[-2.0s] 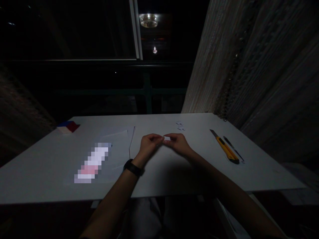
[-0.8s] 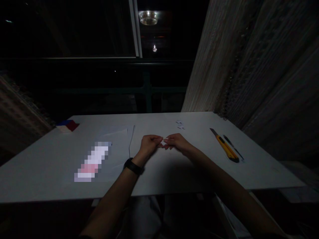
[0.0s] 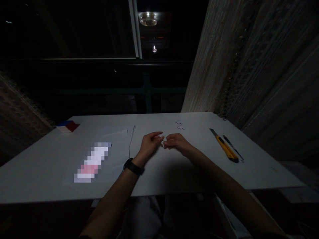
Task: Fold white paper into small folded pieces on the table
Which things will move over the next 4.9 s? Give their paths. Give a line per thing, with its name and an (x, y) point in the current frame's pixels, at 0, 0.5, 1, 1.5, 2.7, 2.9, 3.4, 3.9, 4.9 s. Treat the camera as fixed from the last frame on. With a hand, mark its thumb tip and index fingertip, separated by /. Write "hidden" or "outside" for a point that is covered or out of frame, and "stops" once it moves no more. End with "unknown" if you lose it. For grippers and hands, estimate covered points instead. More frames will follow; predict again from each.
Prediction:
left hand: (165, 138)/(163, 134) (166, 140)/(164, 136) (166, 140)/(165, 137) (166, 141)/(164, 139) (164, 141)/(164, 143) (164, 141)/(164, 144) (164, 139)/(161, 146) (165, 138)/(164, 142) (164, 137)/(163, 143)

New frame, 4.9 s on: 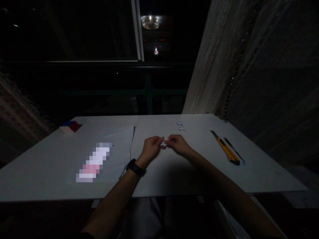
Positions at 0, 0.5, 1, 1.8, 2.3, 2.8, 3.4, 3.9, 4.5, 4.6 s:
left hand: (165, 139)/(164, 144) (166, 142)/(166, 141) (163, 139)/(162, 143) (161, 136)/(161, 139) (166, 140)/(162, 134) (165, 141)/(163, 134) (164, 139)/(163, 136) stops
right hand: (164, 141)/(168, 144) (166, 140)/(168, 141) (163, 143)/(166, 141) (164, 144)/(163, 135) (165, 140)/(164, 134) (167, 139)/(166, 134) (166, 141)/(165, 136) stops

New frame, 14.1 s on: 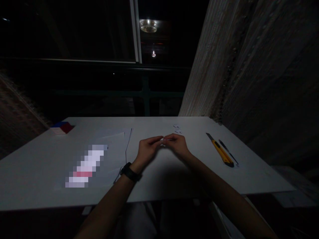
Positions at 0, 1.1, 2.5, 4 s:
left hand: (163, 142)/(163, 138) (168, 146)/(167, 138) (164, 140)/(163, 139) (162, 147)/(160, 150)
right hand: (162, 142)/(164, 140) (163, 141)/(169, 137) (162, 141)/(168, 137) (161, 151)/(164, 144)

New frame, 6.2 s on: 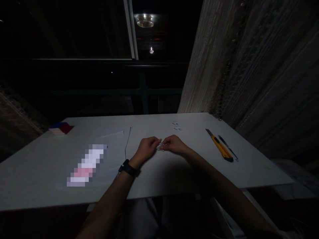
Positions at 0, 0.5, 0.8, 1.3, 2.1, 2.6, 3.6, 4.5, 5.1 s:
small folded white paper: (160, 145) (162, 146) (159, 141) (162, 142) (162, 142) (160, 143) (157, 145) (155, 151) hidden
left hand: (160, 139)/(160, 144) (162, 143)/(160, 140) (162, 144)/(162, 139) (161, 140)/(161, 141) (159, 136)/(160, 140) (157, 131)/(165, 139) (155, 133)/(158, 140) (155, 131)/(156, 144) (156, 134)/(163, 142)
right hand: (160, 148)/(162, 147) (160, 147)/(162, 147) (159, 150)/(158, 144) (161, 144)/(163, 141) (158, 144)/(161, 150) (154, 152)/(154, 155) (155, 149)/(157, 151) (151, 157)/(157, 159) (152, 154)/(156, 159)

